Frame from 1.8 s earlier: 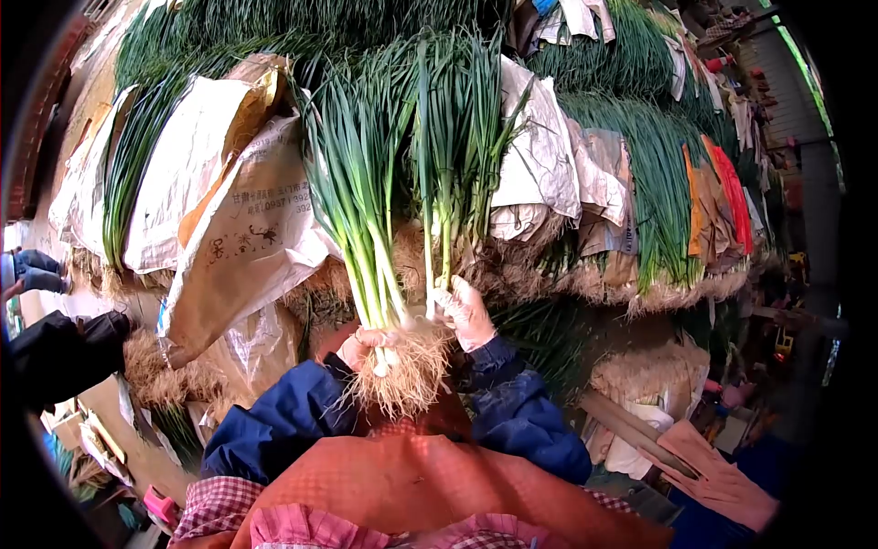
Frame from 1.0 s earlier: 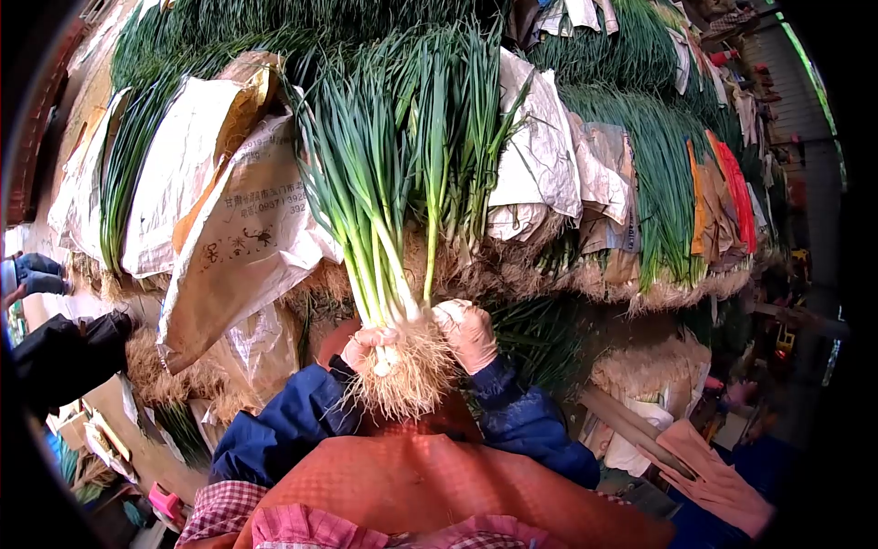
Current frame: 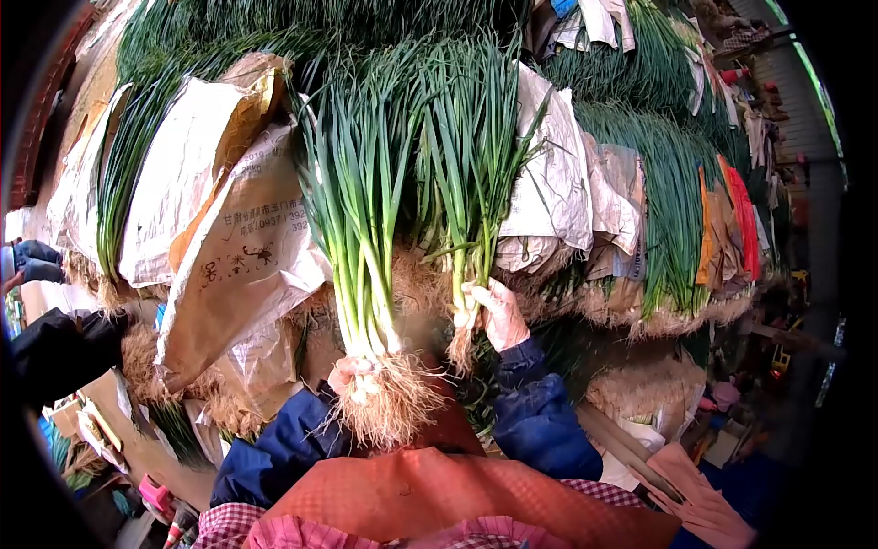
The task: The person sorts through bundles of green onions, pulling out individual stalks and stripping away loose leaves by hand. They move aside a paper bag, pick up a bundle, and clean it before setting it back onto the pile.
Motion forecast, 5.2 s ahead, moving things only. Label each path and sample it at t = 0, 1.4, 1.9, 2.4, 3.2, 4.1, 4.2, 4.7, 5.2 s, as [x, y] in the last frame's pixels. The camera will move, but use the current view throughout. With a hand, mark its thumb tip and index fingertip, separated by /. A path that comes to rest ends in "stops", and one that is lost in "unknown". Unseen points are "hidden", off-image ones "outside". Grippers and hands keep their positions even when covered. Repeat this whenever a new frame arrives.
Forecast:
bunch of green onions: [357, 247] [381, 280] [378, 274] [371, 255] [394, 268] [378, 270] [380, 270] [377, 263] [377, 272]
left hand: [372, 366]/[388, 356] [380, 395]/[399, 385] [367, 386]/[386, 375] [368, 367]/[385, 359] [370, 372]/[383, 367] [374, 386]/[385, 375] [369, 375]/[385, 371] [372, 380]/[389, 375] [355, 380]/[371, 373]
right hand: [476, 286]/[467, 287] [505, 398]/[496, 424] [420, 350]/[421, 338] [483, 300]/[485, 291] [504, 338]/[489, 357] [449, 297]/[446, 294] [445, 286]/[443, 286] [454, 308]/[443, 304] [440, 296]/[445, 294]

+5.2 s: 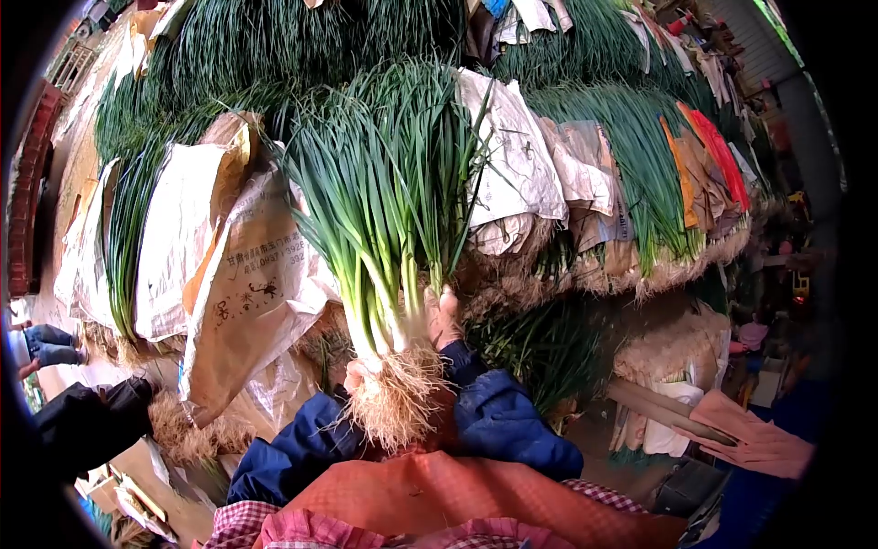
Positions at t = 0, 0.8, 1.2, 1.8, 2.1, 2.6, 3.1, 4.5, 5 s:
bunch of green onions: [368, 272] [351, 272] [357, 267] [356, 280] [348, 280] [352, 278] [356, 279] [354, 250] [326, 273]
thin green onion stalk: hidden [450, 267] [530, 338] hidden hidden hidden hidden hidden hidden
left hand: [366, 374]/[381, 366] [357, 375]/[372, 366] [368, 373]/[384, 364] [356, 394]/[372, 383] [347, 396]/[362, 385] [360, 388]/[375, 377] [354, 382]/[370, 369] [393, 361]/[411, 349] [377, 369]/[406, 350]
right hand: [430, 286]/[436, 285] [437, 341]/[429, 343] [513, 404]/[526, 386] [398, 293]/[409, 252] [463, 303]/[457, 282] [397, 333]/[395, 323] [419, 328]/[412, 334] [435, 295]/[447, 291] [444, 357]/[455, 381]

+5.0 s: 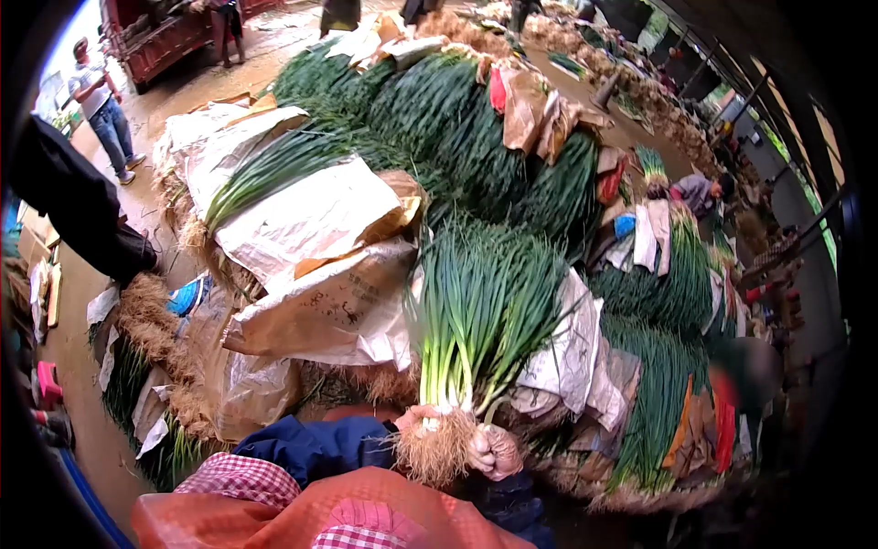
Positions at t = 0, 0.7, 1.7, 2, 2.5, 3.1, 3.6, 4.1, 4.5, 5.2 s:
bunch of green onions: [453, 343] [445, 353] [433, 349] [433, 336] [417, 342] [416, 418] [378, 337] [338, 280] [338, 281] [341, 288]
left hand: [439, 416]/[461, 417] [415, 430]/[433, 433] [396, 445]/[405, 446] [408, 393]/[405, 383] [373, 412]/[380, 407] [320, 499]/[320, 470] [275, 332]/[279, 306] [256, 270]/[260, 250] stops
right hand: [497, 428]/[490, 446] [457, 405]/[446, 403] [422, 413]/[398, 408] [371, 414]/[370, 409] [373, 441]/[362, 445] [464, 376]/[448, 371] [467, 330]/[458, 322] [495, 257]/[489, 249] [605, 338]/[601, 330] [426, 230]/[423, 223]

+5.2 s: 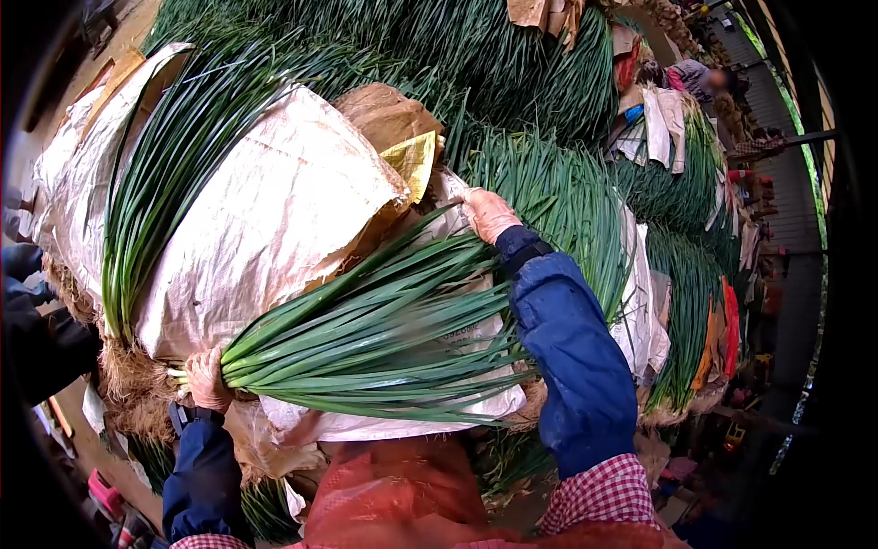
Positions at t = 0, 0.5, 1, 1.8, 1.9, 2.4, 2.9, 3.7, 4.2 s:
bunch of green onions: [354, 336] [355, 335] [361, 337] [364, 330] [362, 328] [348, 357] [424, 542] outside outside
left hand: [230, 375]/[217, 347] [231, 376]/[218, 346] [235, 376]/[217, 344] [242, 385]/[225, 347] [241, 390]/[225, 351] [273, 493]/[274, 470] outside outside outside
right hand: [470, 210]/[460, 196] [484, 213]/[484, 211] [582, 441]/[582, 434] [570, 286]/[569, 288] [603, 306]/[603, 305] [533, 453]/[535, 429] [461, 531]/[442, 520] [534, 379]/[529, 372] [456, 493]/[441, 487]

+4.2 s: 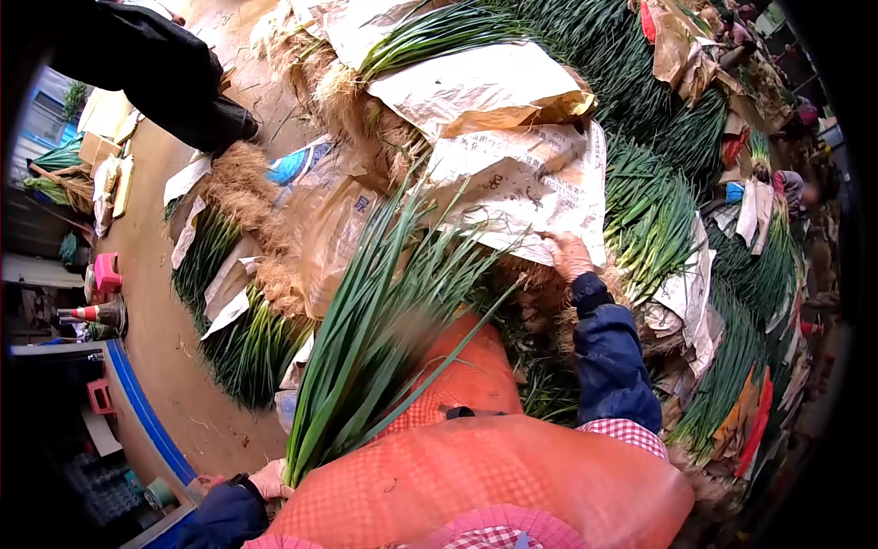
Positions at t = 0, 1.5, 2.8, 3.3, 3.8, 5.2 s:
bunch of green onions: [364, 350] [362, 355] [359, 356] [366, 353] [363, 356] [332, 371]
left hand: [309, 501]/[314, 472] [291, 512]/[298, 485] stops
right hand: [551, 245]/[543, 233] [471, 329]/[457, 316] [490, 264]/[498, 258] [516, 225]/[510, 183] [491, 251]/[482, 241] [470, 274]/[464, 268]

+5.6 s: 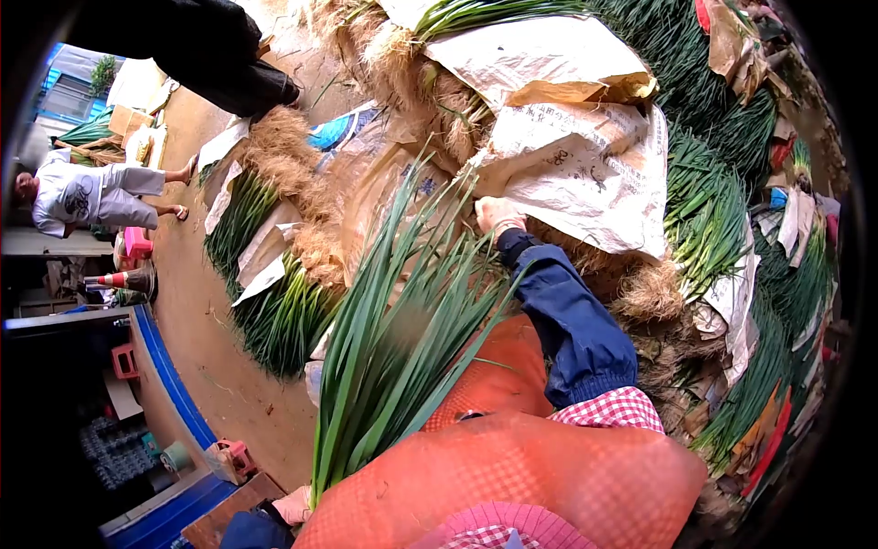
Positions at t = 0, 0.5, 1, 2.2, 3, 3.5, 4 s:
bunch of green onions: [381, 350] [291, 388] [238, 392] [284, 384] [320, 368] [348, 358] [379, 335]
left hand: [321, 514]/[332, 488] [334, 525]/[345, 495] [304, 520]/[317, 484] [315, 495]/[340, 465] [312, 449]/[357, 427] [329, 429]/[374, 418] [352, 420]/[400, 407]
right hand: [482, 212]/[486, 214] [620, 305]/[622, 298] [546, 292]/[546, 293] [336, 273]/[336, 267] [349, 331]/[349, 319] [355, 368]/[356, 350] [568, 330]/[570, 299]

